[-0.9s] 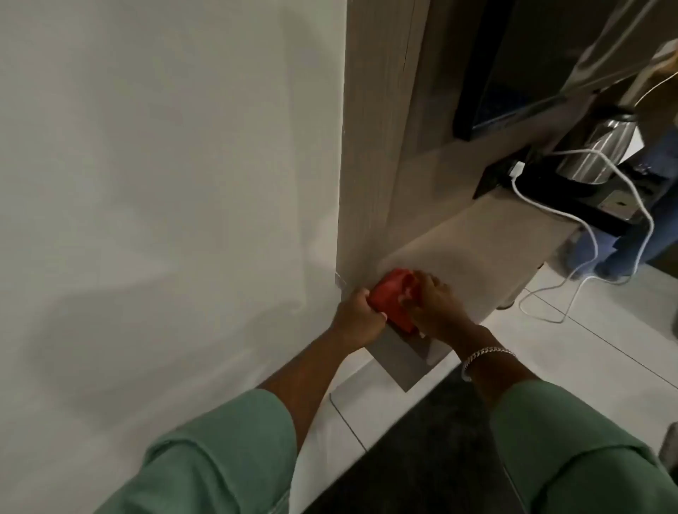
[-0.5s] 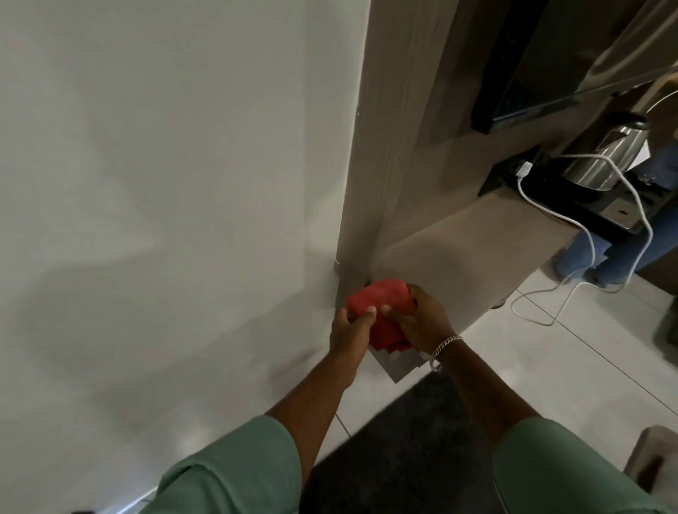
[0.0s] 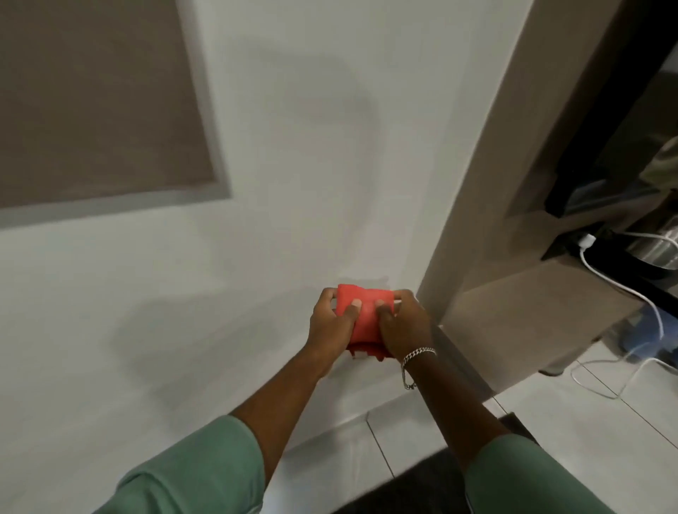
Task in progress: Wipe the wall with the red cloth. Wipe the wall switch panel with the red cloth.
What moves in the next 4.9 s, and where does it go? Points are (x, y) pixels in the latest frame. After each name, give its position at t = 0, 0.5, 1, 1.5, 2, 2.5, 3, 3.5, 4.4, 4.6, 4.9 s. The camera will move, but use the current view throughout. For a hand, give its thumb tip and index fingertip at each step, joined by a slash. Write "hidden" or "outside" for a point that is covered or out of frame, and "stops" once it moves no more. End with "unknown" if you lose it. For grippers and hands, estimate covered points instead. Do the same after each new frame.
red cloth: (367, 318) (5, 214) outside outside outside outside outside outside outside outside outside
left hand: (353, 297)/(342, 291) outside/(37, 181) unknown
right hand: (379, 298)/(383, 289) outside outside outside outside outside outside outside outside outside outside

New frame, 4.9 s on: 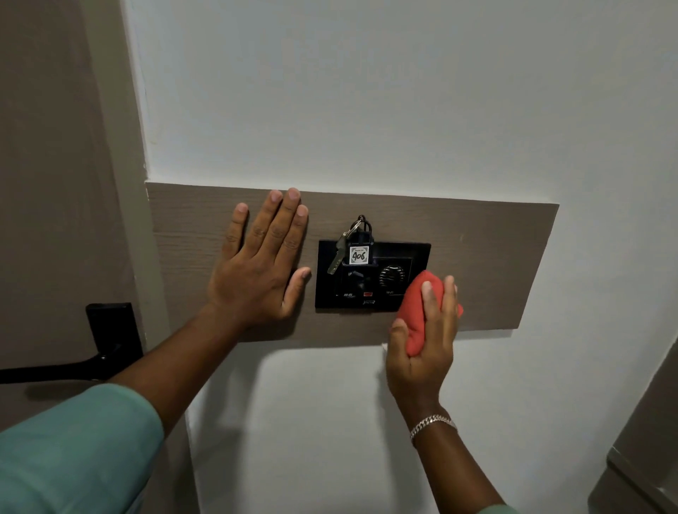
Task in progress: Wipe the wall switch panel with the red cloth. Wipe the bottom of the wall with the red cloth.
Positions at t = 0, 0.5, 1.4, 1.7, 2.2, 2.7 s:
red cloth: (425, 311) (376, 287) (407, 286) (440, 293) (594, 415) outside
left hand: (304, 262)/(295, 203) (304, 261)/(294, 202) (341, 268)/(324, 217) (439, 288)/(416, 274) (585, 398)/(572, 382) outside
right hand: (402, 318)/(427, 281) (337, 292)/(376, 250) (379, 304)/(394, 256) (422, 315)/(449, 259) (616, 430)/(607, 398) outside

